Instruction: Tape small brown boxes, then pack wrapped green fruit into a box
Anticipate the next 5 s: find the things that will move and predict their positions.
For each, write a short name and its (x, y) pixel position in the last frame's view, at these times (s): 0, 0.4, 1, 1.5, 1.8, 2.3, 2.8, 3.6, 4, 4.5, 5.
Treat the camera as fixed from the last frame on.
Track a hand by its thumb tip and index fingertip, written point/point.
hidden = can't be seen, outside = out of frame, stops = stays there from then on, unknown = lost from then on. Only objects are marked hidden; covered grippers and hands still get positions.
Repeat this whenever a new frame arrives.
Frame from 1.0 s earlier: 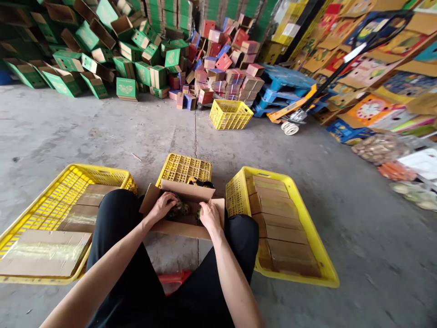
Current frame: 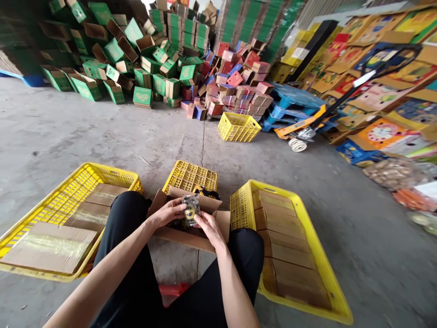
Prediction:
plastic-wrapped yellow-green fruit: (191, 209) (190, 211) (191, 212) (186, 212) (185, 215) (187, 220) (187, 219) (195, 209) stops
left hand: (186, 206)/(191, 200) (185, 203)/(185, 205) (185, 201)/(191, 203) (186, 205)/(191, 202) (188, 208)/(189, 204) (190, 211)/(192, 212) (189, 209)/(195, 210) (185, 201)/(184, 205) (184, 199)/(183, 203) stops
right hand: (195, 214)/(190, 213) (193, 217)/(191, 214) (197, 216)/(192, 211) (200, 214)/(196, 210) (205, 224)/(203, 216) unknown

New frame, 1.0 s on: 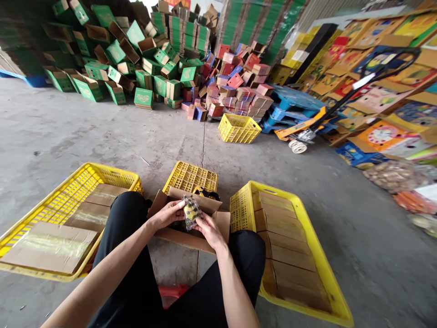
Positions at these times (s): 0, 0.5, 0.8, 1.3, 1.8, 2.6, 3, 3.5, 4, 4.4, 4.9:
plastic-wrapped yellow-green fruit: (191, 212) (186, 213) (185, 216) (187, 220) (187, 220) (195, 210) stops
left hand: (186, 202)/(191, 204) (186, 206)/(191, 202) (188, 209)/(189, 205) (190, 211)/(192, 212) (189, 209)/(195, 211) (185, 202)/(184, 206) (184, 199)/(183, 204) (187, 206)/(184, 204) (184, 202)/(186, 203) (185, 204)/(183, 198) (186, 205)/(183, 205)
right hand: (197, 217)/(192, 212) (200, 215)/(196, 211) (205, 225)/(203, 217) unknown

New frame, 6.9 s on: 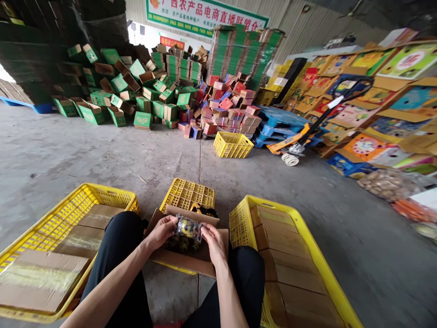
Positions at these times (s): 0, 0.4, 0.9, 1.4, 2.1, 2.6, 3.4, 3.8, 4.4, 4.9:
left hand: (178, 219)/(175, 224) (180, 219)/(183, 215) (181, 222)/(182, 218) (183, 225)/(185, 215) (184, 229)/(188, 221) (181, 220)/(183, 225) (182, 226)/(183, 226) (180, 220)/(183, 224) (179, 222)/(179, 219) (184, 228)/(187, 226)

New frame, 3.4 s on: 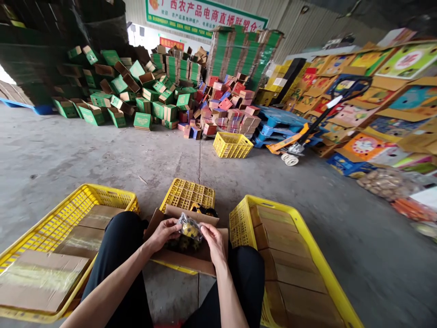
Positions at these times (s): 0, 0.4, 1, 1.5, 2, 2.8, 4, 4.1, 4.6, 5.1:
left hand: (182, 225)/(182, 225) (179, 219)/(183, 223) (178, 222)/(179, 219) (183, 228)/(186, 225) (181, 223)/(185, 225) (179, 221)/(177, 225) (181, 223)/(183, 218) (180, 221)/(183, 222) (179, 220)/(178, 224) (176, 215)/(180, 217)

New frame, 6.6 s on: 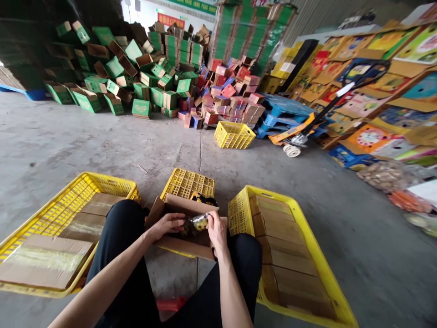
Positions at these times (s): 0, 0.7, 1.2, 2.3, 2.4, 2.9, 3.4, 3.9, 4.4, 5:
plastic-wrapped green fruit: hidden hidden (194, 230) (193, 220) (193, 220) (191, 221) (191, 219) (191, 217) stops
left hand: (185, 221)/(186, 216) (182, 218)/(183, 214) (183, 218)/(184, 213) (186, 216)/(187, 211) (185, 215)/(186, 211) (185, 213)/(184, 213) (184, 213)/(180, 217) (182, 211)/(182, 212) (180, 206)/(183, 211) (183, 214)/(178, 213)
right hand: (208, 215)/(204, 216) (198, 228)/(194, 218) (199, 220)/(194, 223) (202, 213)/(200, 217) (202, 214)/(200, 216) (199, 214)/(196, 213) (202, 214)/(200, 214) (202, 214)/(200, 215) (199, 217)/(197, 217) (200, 217)/(198, 213)

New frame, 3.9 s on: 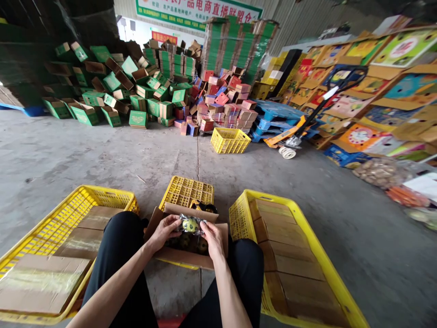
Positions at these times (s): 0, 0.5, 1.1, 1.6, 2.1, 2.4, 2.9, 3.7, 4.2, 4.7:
left hand: (181, 220)/(181, 221) (178, 215)/(182, 220) (181, 223)/(177, 222) (178, 216)/(181, 219) (179, 217)/(182, 217) (179, 220)/(177, 220) (182, 225)/(182, 217) (181, 224)/(181, 219) (183, 227)/(186, 223) (184, 229)/(186, 220)

